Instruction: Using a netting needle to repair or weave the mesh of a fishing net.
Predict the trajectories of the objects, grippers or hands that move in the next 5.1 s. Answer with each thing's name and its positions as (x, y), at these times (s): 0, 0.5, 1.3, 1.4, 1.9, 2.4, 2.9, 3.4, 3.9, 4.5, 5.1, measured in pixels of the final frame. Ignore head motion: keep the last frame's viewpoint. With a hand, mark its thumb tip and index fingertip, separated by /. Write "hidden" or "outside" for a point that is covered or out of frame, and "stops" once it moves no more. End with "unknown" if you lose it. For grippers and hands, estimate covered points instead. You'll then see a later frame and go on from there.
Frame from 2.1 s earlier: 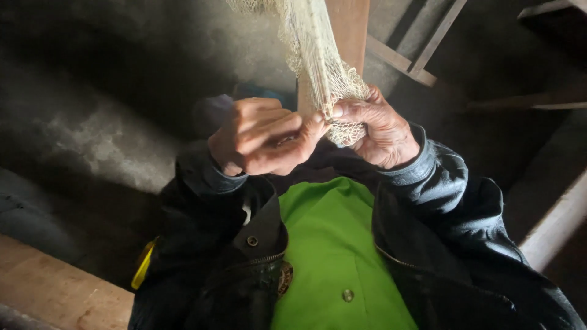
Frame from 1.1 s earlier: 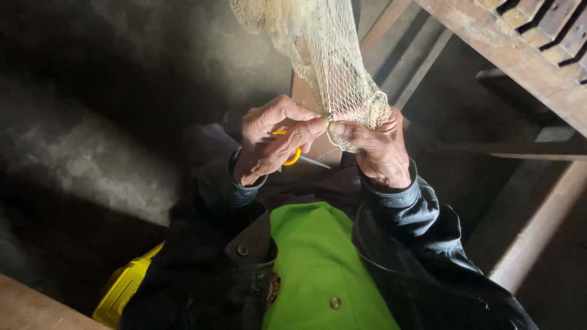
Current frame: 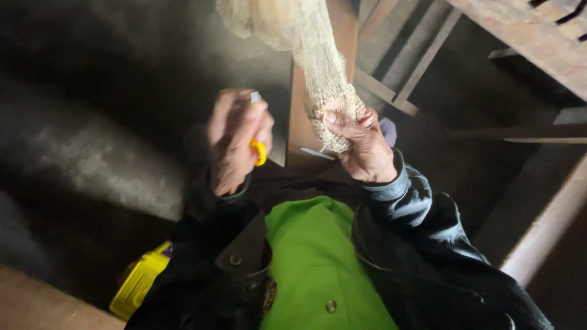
cream mesh fishing net: (323, 66) (315, 74) (317, 87) (318, 88) (319, 89) (318, 83) (323, 79) (335, 79) stops
small yellow-handled scissors: (258, 139) (286, 142) (266, 150) (268, 152) (274, 152) (272, 142) (279, 130) (282, 143) (285, 134) (286, 138) (304, 149)
left hand: (256, 108)/(259, 104) (304, 117)/(302, 112) (280, 120)/(282, 114) (282, 123)/(284, 118) (289, 121)/(288, 115) (285, 114)/(287, 108) (296, 101)/(295, 96) (310, 125)/(305, 110) (312, 123)/(306, 104) (312, 121)/(305, 107) (316, 138)/(318, 114)
right hand: (321, 114)/(324, 102) (325, 115)/(322, 110) (320, 120)/(325, 115) (322, 120)/(332, 111) (331, 114)/(338, 109) (321, 115)/(326, 107) (321, 111)/(333, 101) (319, 108)/(335, 83) (310, 109)/(324, 94) (309, 105)/(319, 89) (324, 97)/(330, 91)

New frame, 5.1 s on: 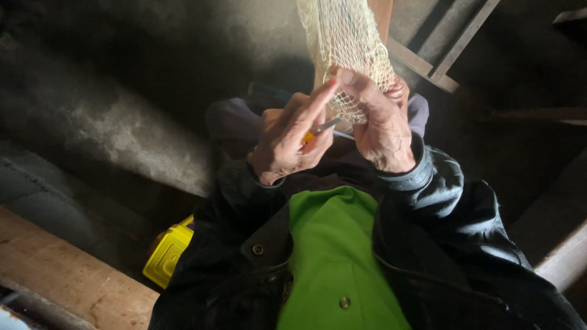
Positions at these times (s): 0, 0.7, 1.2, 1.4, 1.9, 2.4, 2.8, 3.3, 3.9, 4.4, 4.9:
cream mesh fishing net: (349, 51) (340, 41) (342, 38) (332, 41) (302, 39) (272, 52) (280, 47) (315, 31) (295, 25) (305, 28) (314, 40)
small yellow-handled scissors: (315, 133) (295, 121) (280, 112) (274, 108) (272, 106) (242, 133) (250, 139) (236, 95) (222, 68) (240, 58) (274, 111)
left hand: (328, 121)/(330, 94) (315, 109)/(329, 94) (339, 99)/(331, 82) (314, 101)/(288, 78) (256, 162)/(291, 72) (232, 93)/(240, 95) (257, 101)/(252, 94) (288, 82)/(255, 46) (229, 24)/(216, 25) (242, 15)/(233, 15) (304, 84)/(303, 62)
right hand: (338, 74)/(345, 68) (350, 70)/(344, 61) (349, 60)/(339, 45) (351, 69)/(334, 57) (307, 113)/(280, 67) (324, 81)/(308, 78) (289, 71)/(285, 66) (311, 59)/(320, 25) (313, 72)/(320, 61) (319, 81)/(335, 73) (318, 85)/(322, 77)

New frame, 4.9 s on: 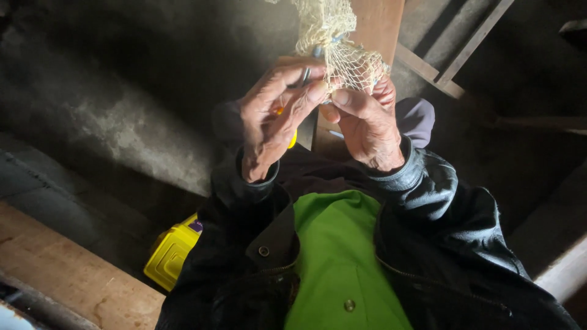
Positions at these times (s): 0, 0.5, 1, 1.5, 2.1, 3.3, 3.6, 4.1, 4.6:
cream mesh fishing net: (335, 48) (336, 49) (341, 48) (343, 48) (344, 5) outside outside outside outside
small yellow-handled scissors: (292, 117) (292, 114) (302, 109) (302, 111) (311, 102) (299, 121) (300, 125) (306, 133) (333, 153)
left hand: (323, 91)/(323, 70) (301, 107)/(308, 85) (320, 82)/(318, 81) (320, 86)/(315, 87) (336, 76)/(336, 67) (315, 98)/(310, 77) (299, 89)/(312, 83) (309, 96)/(317, 93) (335, 120)/(349, 103)
right hand: (335, 93)/(340, 84) (334, 83)/(347, 76) (349, 83)/(356, 55) (340, 86)/(357, 68) (360, 71)/(374, 52) (550, 75)/(577, 76) (528, 80)/(571, 76) (455, 78)/(478, 105) (419, 66)/(444, 91)

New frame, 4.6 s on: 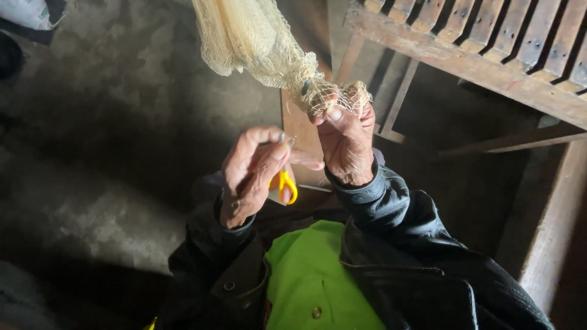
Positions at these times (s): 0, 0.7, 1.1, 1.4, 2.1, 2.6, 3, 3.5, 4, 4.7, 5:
cream mesh fishing net: (271, 53) (282, 74) (285, 76) (284, 78) (292, 80) (298, 82) (300, 83) (299, 83) (296, 85) (299, 89) (300, 89)
small yellow-handled scissors: (285, 178) (292, 166) (294, 166) (293, 167) (290, 166) (290, 168) (297, 169) (295, 167) stops
left hand: (281, 153)/(289, 142) (307, 135)/(308, 127) (305, 136)/(305, 128) (305, 137)/(305, 128) (306, 134)/(306, 125) (300, 135)/(306, 132) (301, 134)/(304, 126) (304, 135)/(307, 127) (304, 136)/(307, 133) stops
right hand: (327, 110)/(351, 124) (313, 127)/(334, 131) (313, 130)/(338, 138) (312, 128)/(339, 137) (310, 127)/(336, 133) (314, 128)/(340, 134) (310, 131)/(329, 132) (313, 127)/(329, 131) (310, 130)/(324, 133) (312, 134)/(329, 138) (310, 133)/(329, 138)

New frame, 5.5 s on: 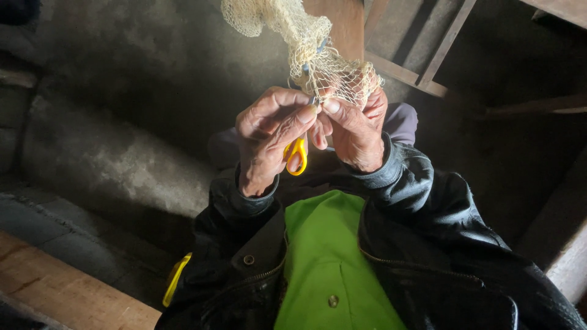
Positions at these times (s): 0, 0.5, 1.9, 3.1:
right hand: (325, 105)/(339, 102) (323, 104)/(341, 103) (320, 99)/(346, 105) (319, 111)/(347, 117)

